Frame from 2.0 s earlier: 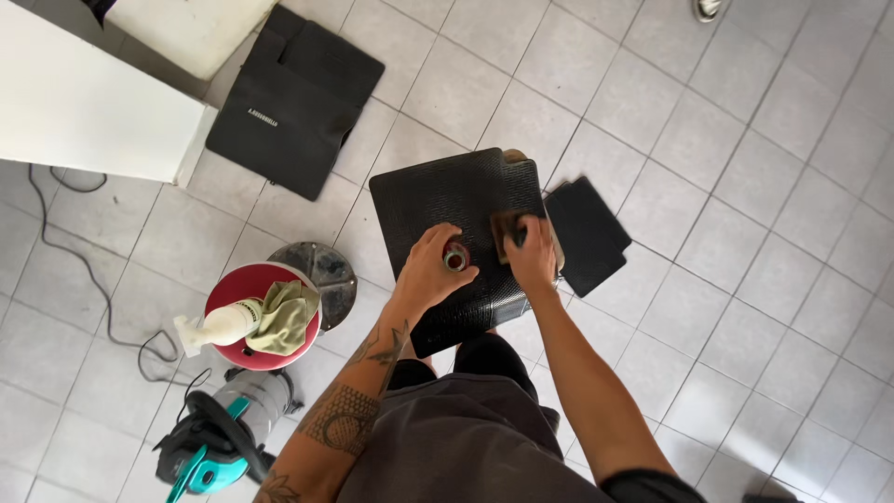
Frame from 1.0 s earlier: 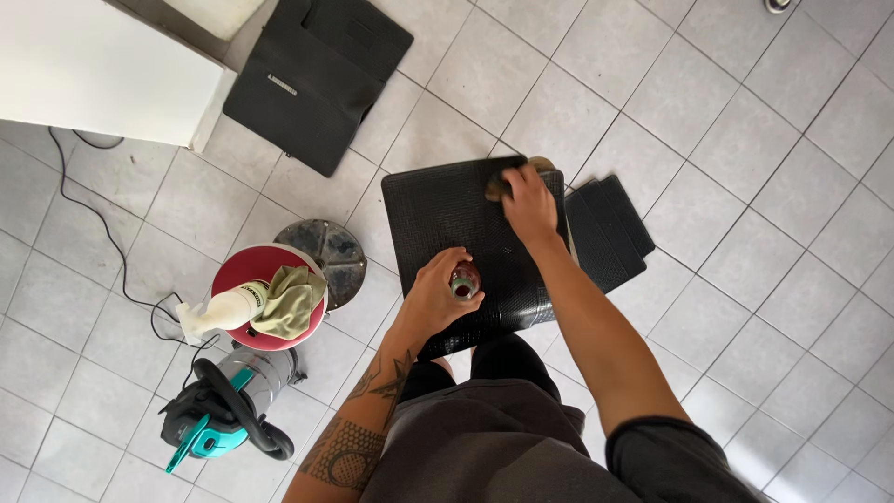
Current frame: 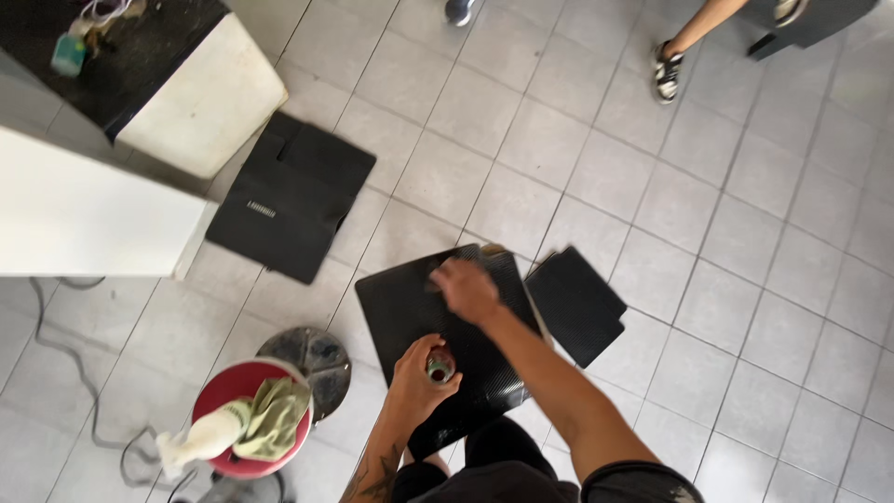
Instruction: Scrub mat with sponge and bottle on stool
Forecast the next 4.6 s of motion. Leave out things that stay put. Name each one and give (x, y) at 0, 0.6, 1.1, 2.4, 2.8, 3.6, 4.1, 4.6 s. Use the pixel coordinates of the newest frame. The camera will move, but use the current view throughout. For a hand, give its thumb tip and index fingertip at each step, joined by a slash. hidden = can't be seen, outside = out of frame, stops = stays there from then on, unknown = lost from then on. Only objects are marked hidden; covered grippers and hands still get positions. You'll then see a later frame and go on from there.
brown sponge: (437, 278) (458, 255) (504, 343) (510, 314) (487, 255) (498, 256) (511, 311) (525, 365)
right hand: (441, 286)/(435, 279) (463, 263)/(463, 250) (511, 358)/(507, 342) (514, 330)/(515, 313) (493, 264)/(492, 244) (508, 268)/(508, 251) (516, 315)/(515, 301) (529, 382)/(532, 359)

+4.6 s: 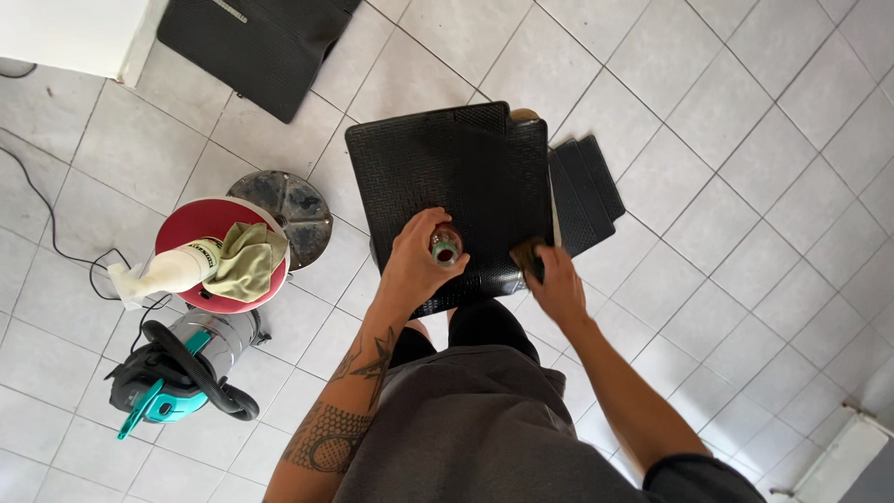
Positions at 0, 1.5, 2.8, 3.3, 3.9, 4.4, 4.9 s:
black textured rubber car mat: (450, 205) (450, 205) (450, 205) (455, 210) (483, 193) (465, 230) (462, 218)
brown sponge: (528, 257) (431, 133) (493, 234) (484, 138) (590, 139) (567, 255) (563, 233)
open bottle of purple liquid: (446, 247) (443, 244) (443, 247) (443, 240) (424, 278) (392, 288) (383, 307)
left hand: (470, 260)/(449, 219) (468, 259)/(447, 218) (467, 260)/(449, 219) (465, 256)/(448, 216) (447, 292)/(435, 257) (411, 306)/(402, 266) (404, 324)/(395, 283)
right hand: (528, 275)/(536, 252) (443, 146)/(434, 136) (495, 255)/(493, 232) (487, 143)/(479, 117) (583, 136)/(586, 117) (567, 245)/(577, 236) (563, 227)/(576, 218)

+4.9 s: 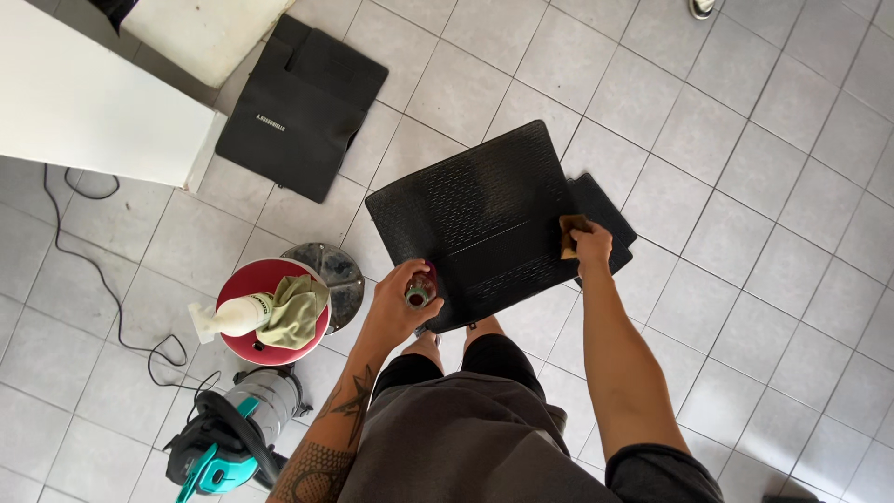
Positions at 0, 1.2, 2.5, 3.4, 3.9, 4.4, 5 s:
brown sponge: (571, 235) (476, 349) (571, 374) (641, 364) (535, 360) (500, 296) (541, 224)
open bottle of purple liquid: (420, 289) (417, 387) (495, 447) outside outside (536, 370) (464, 244)
left hand: (440, 301)/(428, 268) (464, 397)/(439, 356) (577, 445)/(552, 376) outside/(612, 497) outside/(653, 482) (575, 401)/(572, 356) (492, 251)/(476, 225)
right hand: (570, 229)/(580, 220) (468, 336)/(451, 331) (576, 379)/(562, 380) (677, 364)/(650, 330) (553, 370)/(535, 362) (497, 308)/(497, 301) (544, 235)/(553, 206)

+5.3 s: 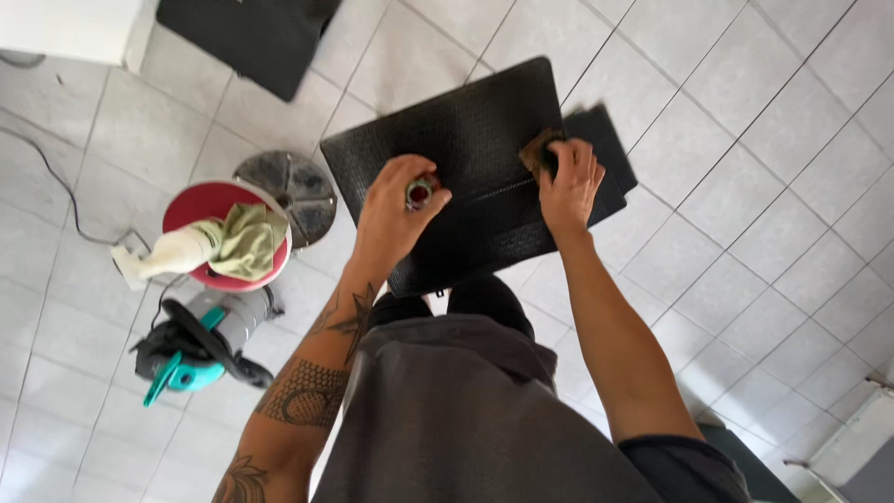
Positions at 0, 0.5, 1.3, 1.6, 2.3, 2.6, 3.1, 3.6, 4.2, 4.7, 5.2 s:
brown sponge: (541, 154) (541, 141) (514, 139) (468, 144) (448, 121) (449, 103) (386, 128) (386, 129) (554, 151) (525, 148) (505, 99)
right hand: (546, 167)/(551, 152) (549, 157)/(549, 141) (525, 154)/(518, 134) (488, 147)/(473, 138) (464, 126)/(449, 111) (456, 104)/(446, 95) (389, 127)/(391, 130) (396, 140)/(385, 131) (560, 157)/(565, 137) (533, 167)/(532, 150) (516, 104)/(511, 86)

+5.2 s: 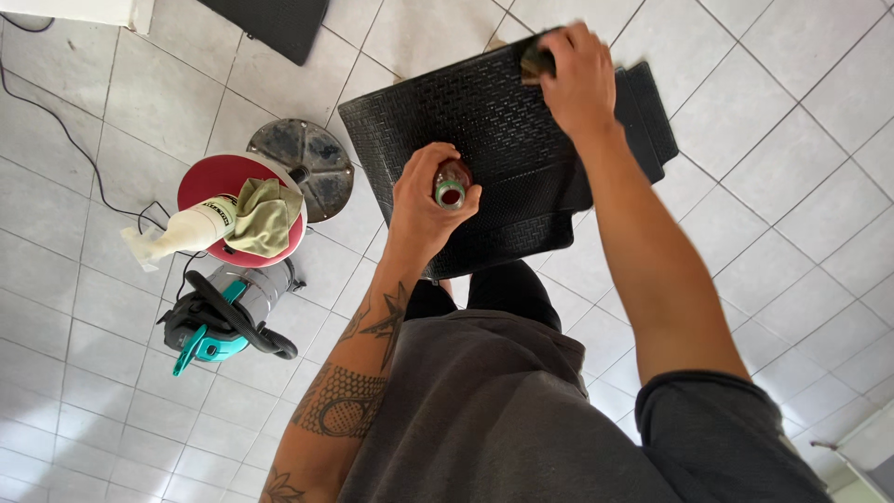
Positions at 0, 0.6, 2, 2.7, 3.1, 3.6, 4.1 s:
brown sponge: (536, 63) (562, 166) (507, 49) (510, 53) (531, 56) (569, 157) (568, 162)
right hand: (549, 68)/(543, 47) (570, 173)/(574, 156) (515, 64)/(511, 42) (524, 59)/(511, 50) (545, 61)/(532, 46) (574, 177)/(577, 153) (573, 158)/(570, 132)

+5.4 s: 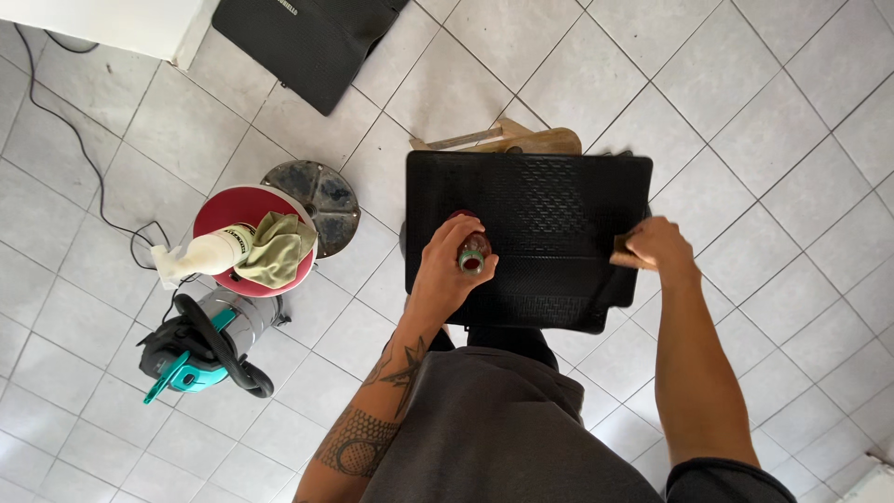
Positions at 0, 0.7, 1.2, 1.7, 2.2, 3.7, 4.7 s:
black textured rubber car mat: (522, 240) (531, 232) (531, 232) (531, 232) (531, 232) (553, 260) hidden
brown sponge: (626, 251) (569, 191) (510, 170) (455, 161) (444, 157) (625, 298) hidden
open bottle of purple liquid: (472, 253) (496, 248) (493, 251) (492, 251) (493, 250) (470, 247) (311, 311)
left hand: (496, 258)/(482, 230) (521, 262)/(507, 229) (517, 262)/(503, 229) (516, 260)/(500, 228) (518, 258)/(501, 225) (496, 257)/(481, 229) (334, 306)/(331, 282)
right hand: (631, 246)/(629, 237) (577, 197)/(577, 184) (521, 189)/(514, 173) (468, 173)/(464, 161) (453, 170)/(451, 160) (628, 300)/(632, 284) unknown

